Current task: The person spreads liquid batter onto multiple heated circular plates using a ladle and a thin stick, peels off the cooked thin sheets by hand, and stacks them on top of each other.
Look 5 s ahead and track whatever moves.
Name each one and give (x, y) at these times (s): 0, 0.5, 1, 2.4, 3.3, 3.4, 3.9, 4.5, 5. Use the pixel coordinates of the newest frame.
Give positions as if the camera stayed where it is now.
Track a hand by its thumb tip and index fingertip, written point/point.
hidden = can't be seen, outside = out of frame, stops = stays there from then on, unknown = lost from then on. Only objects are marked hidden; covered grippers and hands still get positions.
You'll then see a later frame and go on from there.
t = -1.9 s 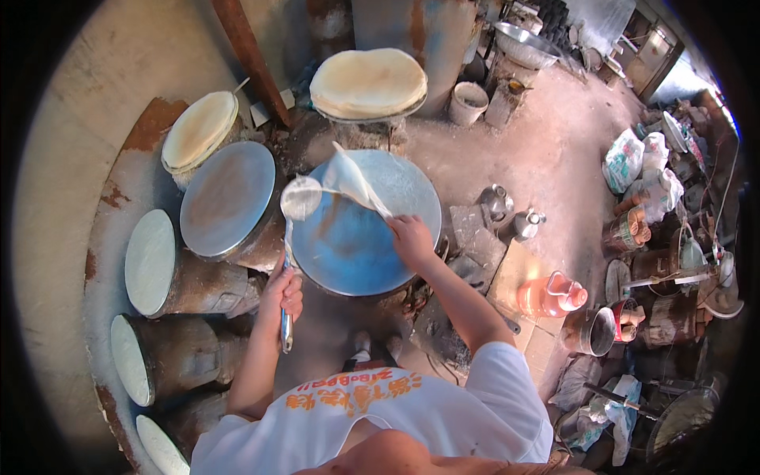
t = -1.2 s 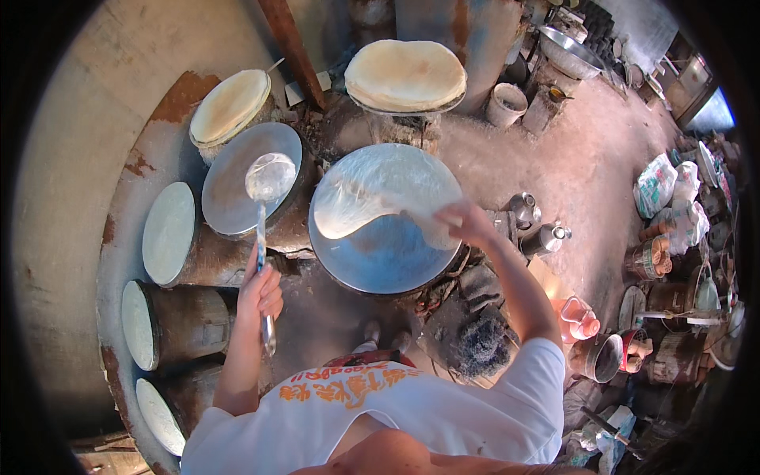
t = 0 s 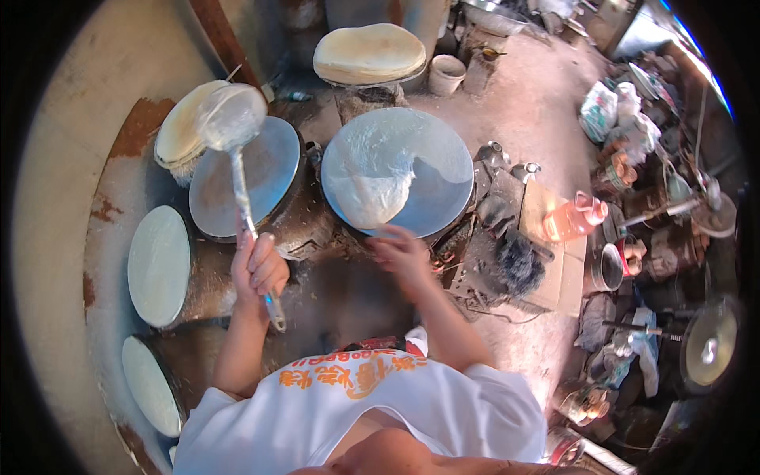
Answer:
metal ladle: (239, 166) (199, 193) (258, 168) (388, 140) (241, 124) (237, 135) (244, 143) (225, 141) (193, 164)
long flat spreading stick: (378, 232) (395, 212) (424, 209) (446, 204) (411, 207) (329, 210) (290, 167) (262, 138) (253, 150)
left hand: (244, 234)/(248, 249) (210, 272)/(211, 234) (253, 246)/(255, 212) (386, 156)/(379, 155) (235, 133)/(223, 152) (231, 145)/(221, 160) (235, 158)/(228, 171) (224, 159)/(227, 148) (193, 184)/(196, 175)
right hand: (387, 244)/(387, 228) (383, 250)/(390, 244) (432, 265)/(435, 256) (440, 264)/(445, 255) (394, 270)/(404, 260) (346, 269)/(356, 253) (288, 221)/(291, 203) (278, 193)/(275, 181) (269, 198)/(265, 187)

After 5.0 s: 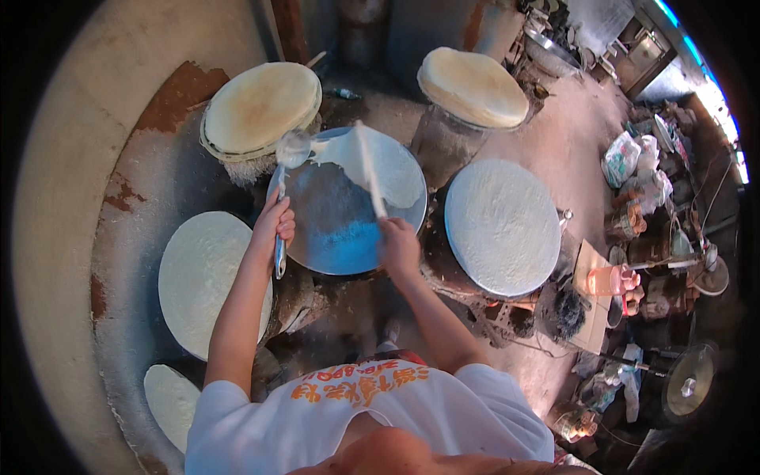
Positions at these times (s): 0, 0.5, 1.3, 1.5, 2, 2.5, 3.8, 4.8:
metal ladle: (285, 172) (259, 194) (286, 194) (283, 222) (267, 255) (302, 265) (229, 348) (384, 234)
long flat spreading stick: (370, 173) (341, 162) (335, 198) (336, 166) (316, 205) (362, 195) (377, 238) (435, 199)
left hand: (286, 199)/(286, 186) (262, 225)/(262, 230) (278, 262)/(296, 289) (270, 264)/(279, 282) (269, 299)/(267, 296) (301, 297)/(291, 292) (241, 359)/(236, 346) (358, 272)/(358, 264)
right hand: (388, 234)/(382, 220) (385, 204)/(375, 196) (395, 204)/(382, 201) (386, 174)/(372, 171) (377, 186)/(365, 185) (416, 178)/(403, 176) (367, 278)/(366, 267) (451, 249)/(446, 242)

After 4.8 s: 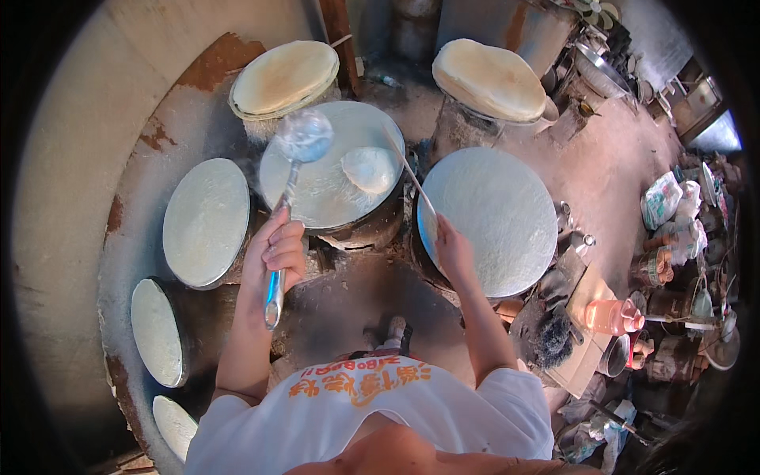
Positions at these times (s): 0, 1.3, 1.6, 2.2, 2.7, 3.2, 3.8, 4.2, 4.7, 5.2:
metal ladle: (293, 176) (224, 273) (193, 465) outside outside stops
long flat spreading stick: (413, 178) (323, 239) (283, 344) outside (156, 430) (154, 428) (137, 440) outside outside outside
thin round cooked sheet: (175, 427) (175, 427) (175, 427) (175, 427) (175, 427) (194, 453) (181, 471) outside outside outside
left hand: (283, 213)/(280, 204) (244, 287)/(254, 315) outside outside outside (205, 472)/(202, 472) outside outside outside outside
right hand: (420, 231)/(419, 224) (389, 243)/(381, 235) (346, 323)/(331, 317) (267, 452)/(253, 454) (173, 408)/(168, 403) (168, 409)/(163, 403) (160, 428)/(157, 425) (164, 469)/(157, 473) outside outside

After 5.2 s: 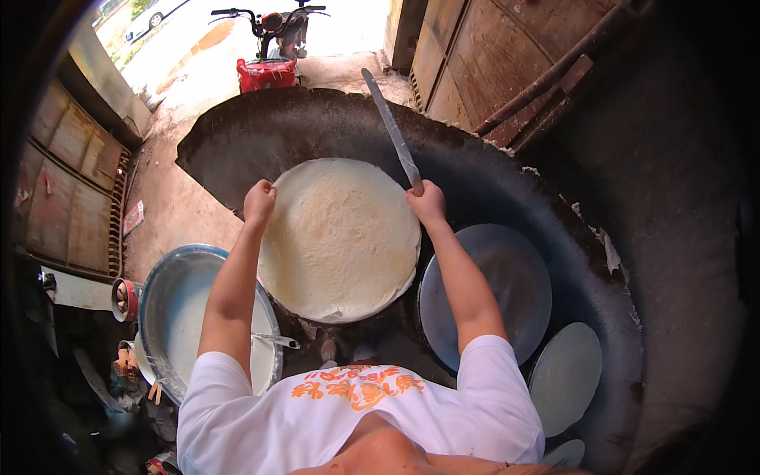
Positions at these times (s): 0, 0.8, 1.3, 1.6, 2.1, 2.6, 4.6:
metal ladle: (271, 338) (271, 338) hidden hidden hidden hidden (207, 320)
long flat spreading stick: (393, 131) (515, 214) (589, 301) (570, 473) hidden outside (230, 315)
thin round cooked sheet: (338, 239) (370, 243) (483, 421) outside hidden outside hidden
left hand: (273, 188)/(268, 188) (282, 227)/(275, 231) (363, 413)/(378, 423) outside outside outside (223, 319)/(222, 312)
right hand: (409, 193)/(415, 194) (464, 290)/(470, 292) (504, 363)/(516, 358) outside outside outside (265, 343)/(257, 327)

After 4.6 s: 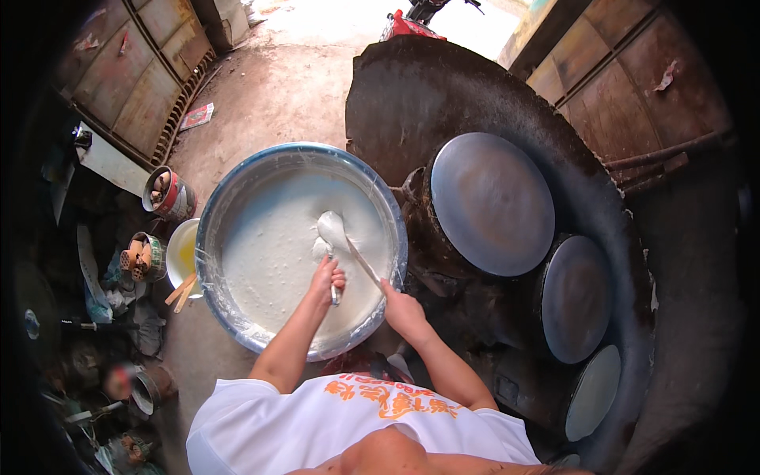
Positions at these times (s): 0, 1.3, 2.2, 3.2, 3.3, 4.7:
metal ladle: (327, 255) (337, 178) (600, 311) (589, 276) (595, 270) (574, 233)
long flat spreading stick: (361, 259) (407, 291) (570, 369) (597, 327) (604, 322) (593, 312)
left hand: (338, 260)/(333, 252) (295, 257)/(313, 234) (602, 337)/(603, 334) (578, 294)/(595, 287) (582, 287)/(597, 279) (590, 304)/(591, 282)
right hand: (395, 301)/(387, 282) (412, 342)/(403, 318) (537, 383)/(546, 378) (562, 347)/(574, 342) (570, 348)/(580, 343) (589, 344)/(589, 338)

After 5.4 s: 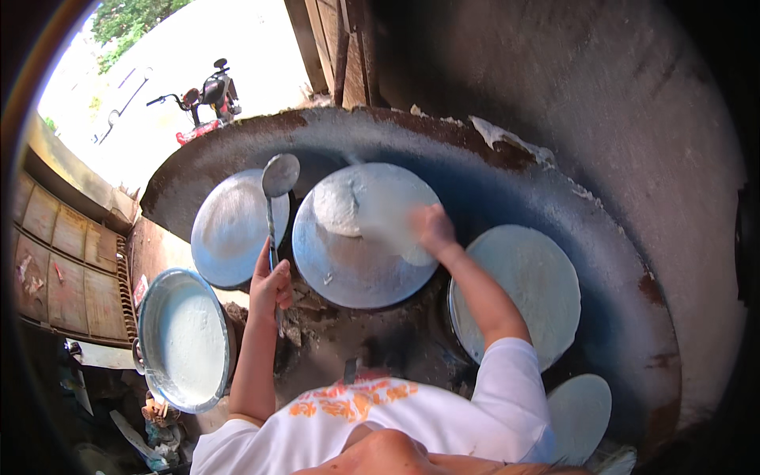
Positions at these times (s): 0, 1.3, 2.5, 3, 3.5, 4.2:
metal ladle: (272, 207) (283, 272) (181, 260) (240, 252) (313, 237) (347, 240)
long flat spreading stick: (386, 220) (370, 256) (322, 288) (400, 283) (394, 271) (430, 291)
left hand: (285, 264)/(270, 240) (286, 318)/(280, 296) (189, 336)/(186, 295) (238, 336)/(238, 292) (289, 313)/(292, 271) (334, 246)/(321, 252)
right hand: (412, 219)/(411, 216) (441, 271)/(426, 263) (315, 321)/(321, 314) (392, 320)/(398, 309) (403, 324)/(405, 310) (427, 327)/(434, 315)

